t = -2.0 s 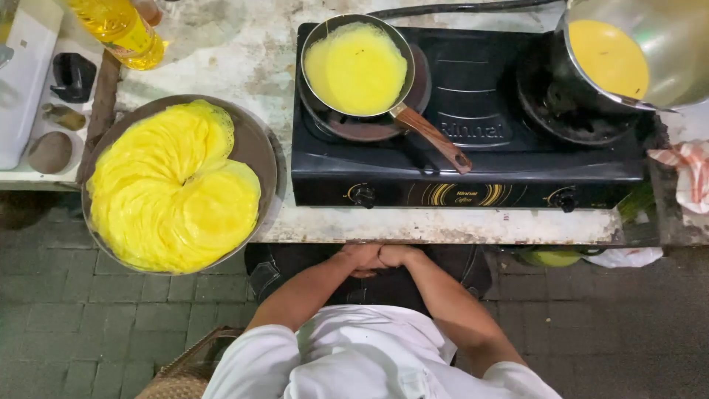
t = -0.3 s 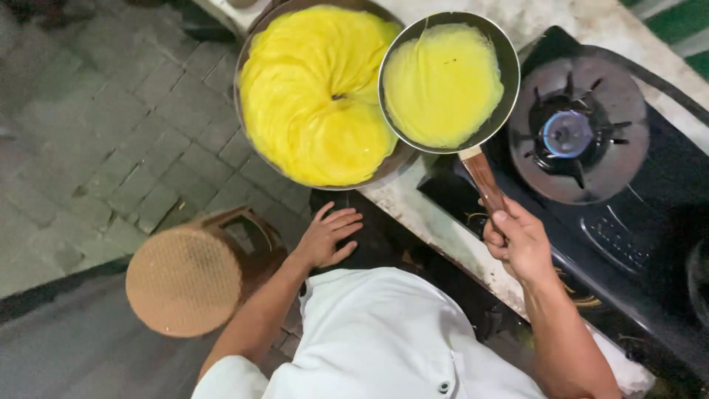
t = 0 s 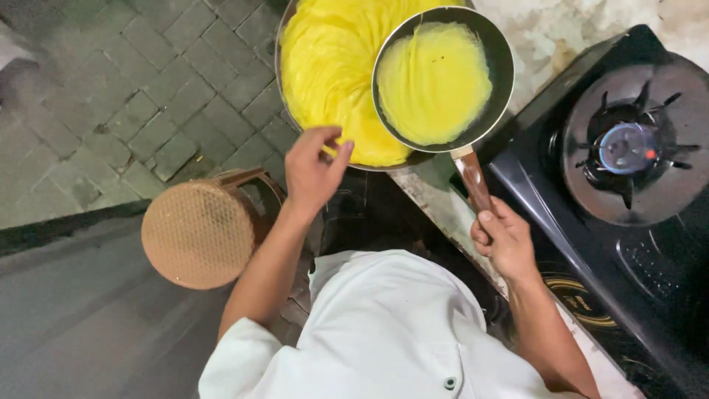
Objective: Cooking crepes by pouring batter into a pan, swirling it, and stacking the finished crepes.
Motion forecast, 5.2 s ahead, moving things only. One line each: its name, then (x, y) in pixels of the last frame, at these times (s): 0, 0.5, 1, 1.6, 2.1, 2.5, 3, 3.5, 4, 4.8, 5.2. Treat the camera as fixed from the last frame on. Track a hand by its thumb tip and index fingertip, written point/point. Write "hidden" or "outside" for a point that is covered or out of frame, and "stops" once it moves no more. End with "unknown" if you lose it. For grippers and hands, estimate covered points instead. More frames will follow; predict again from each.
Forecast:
small frying pan with wooden handle: (444, 83) (430, 94) (422, 99) (429, 103) (424, 109) (418, 112) (427, 109) (442, 100) (453, 99) (451, 102) (482, 92)
thin yellow cooked crepe: (433, 83) (413, 98) (408, 102) (414, 107) (394, 115) (389, 119) (395, 115) (398, 115) (404, 112) (408, 115) (401, 118)
left hand: (353, 145)/(345, 134) (359, 86)/(346, 85) (356, 93)/(348, 73) (371, 105)/(365, 112) (346, 112)/(344, 127) (354, 120)/(348, 117) (359, 134)/(354, 125) (377, 86)/(376, 68) (395, 61)/(394, 65) (396, 71)/(397, 62) (404, 98)/(406, 89)
right hand: (481, 214)/(474, 195) (469, 220)/(464, 202) (467, 224)/(464, 205) (468, 230)/(469, 208) (466, 233)/(470, 210) (461, 234)/(465, 212) (466, 228)/(469, 206) (474, 226)/(481, 205) (476, 227)/(483, 207) (471, 231)/(483, 208) (474, 219)/(497, 195)

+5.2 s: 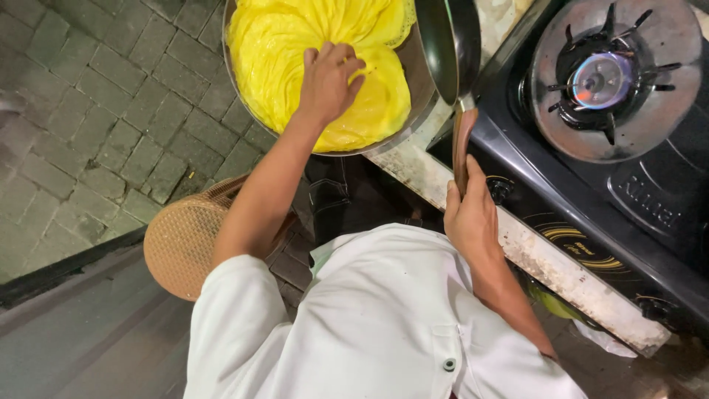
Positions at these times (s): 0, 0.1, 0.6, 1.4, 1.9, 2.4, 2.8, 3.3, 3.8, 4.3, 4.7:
small frying pan with wooden handle: (450, 53) (461, 44) (534, 67) (583, 91) (562, 88) (564, 89) (617, 29) (678, 27) outside outside outside
left hand: (362, 76)/(362, 67) (366, 89)/(367, 84) (387, 71)/(397, 75) (384, 70)/(398, 73) (398, 69)/(405, 67) (402, 16)/(402, 4) (514, 225)/(520, 195) (522, 164)/(511, 174) (573, 188)/(546, 206) outside/(680, 242) outside
right hand: (452, 187)/(472, 159) (456, 183)/(477, 154) (491, 224)/(510, 199) (514, 242)/(535, 216) (507, 243)/(527, 219) (505, 242)/(525, 222) (514, 251)/(522, 213) outside outside outside outside

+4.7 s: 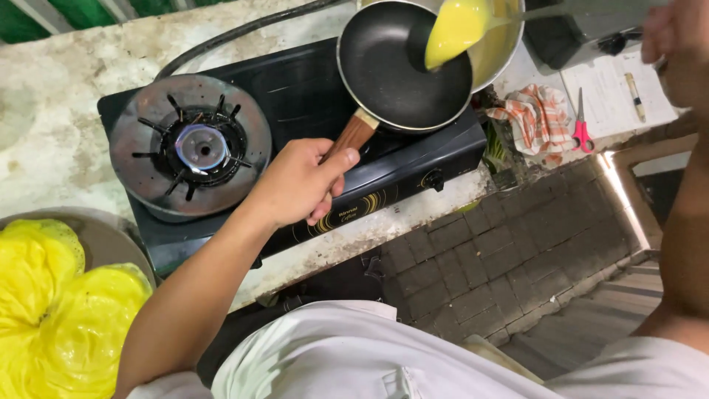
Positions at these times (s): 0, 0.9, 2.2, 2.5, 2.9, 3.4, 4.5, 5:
small frying pan with wooden handle: (403, 69) (370, 82) (352, 86) (308, 96) (350, 167) (215, 124) (177, 146) (177, 146)
long metal ladle: (515, 18) (458, 81) (438, 130) (408, 144) (434, 129) (509, 51) (474, 28) (450, 54)
left hand: (354, 153)/(342, 177) (250, 143)/(229, 142) (209, 106)/(171, 78) (164, 93)/(159, 90) (217, 236)/(227, 219) (192, 250)/(172, 235) (122, 280)/(61, 259) (240, 345)/(231, 331)
right hand: (689, 3)/(662, 36) (560, 162)/(548, 147) (508, 229)/(508, 221) (492, 224)/(493, 226) (544, 175)/(536, 161) (548, 95)/(525, 103) (509, 38)/(517, 50) (502, 43)/(482, 62)

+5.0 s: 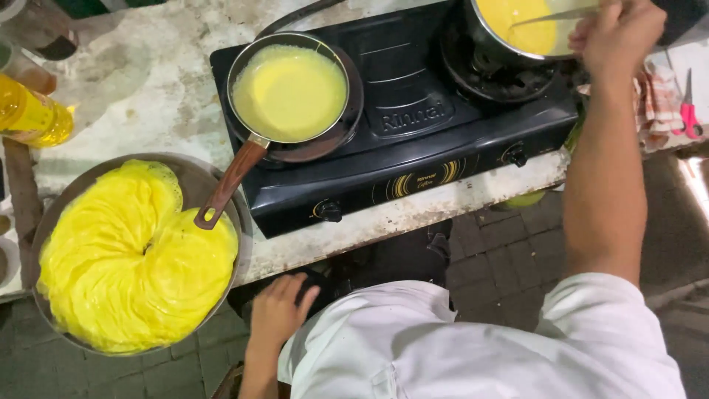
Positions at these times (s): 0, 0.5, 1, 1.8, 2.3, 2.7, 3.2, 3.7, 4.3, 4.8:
long metal ladle: (551, 18) (562, 5) (572, 30) outside hidden hidden hidden hidden (511, 40) (511, 40)
left hand: (312, 293)/(303, 281) (315, 280)/(304, 271) (327, 272)/(309, 260) (326, 269)/(308, 254) (328, 258)/(311, 261) (327, 262)/(310, 251) (333, 272)/(321, 261) (290, 340)/(294, 298) (297, 336)/(302, 297) (294, 336)/(299, 298)
right hand: (614, 3)/(587, 26) outside/(625, 8) (619, 35)/(606, 28) outside/(636, 2) unknown

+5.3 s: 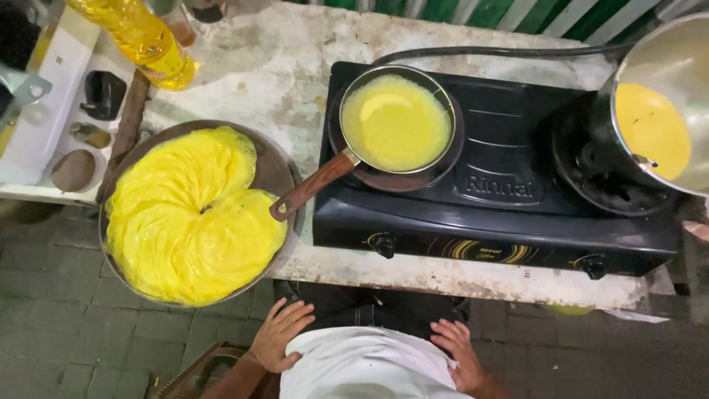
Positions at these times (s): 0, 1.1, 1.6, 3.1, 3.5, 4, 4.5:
right hand: (449, 365)/(430, 340) (451, 367)/(429, 341) (449, 367)/(430, 339) (448, 365)/(431, 338) (448, 366)/(430, 339) (483, 145)/(493, 154) (482, 100)/(483, 96)

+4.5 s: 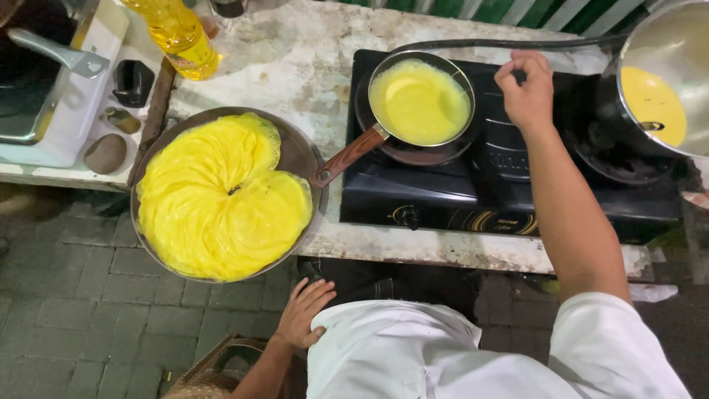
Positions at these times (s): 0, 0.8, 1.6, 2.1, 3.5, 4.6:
right hand: (502, 78)/(502, 74) (539, 152)/(536, 145) (467, 80)/(468, 82) (521, 41)/(523, 47) (568, 380)/(574, 384) (381, 293)/(366, 290)

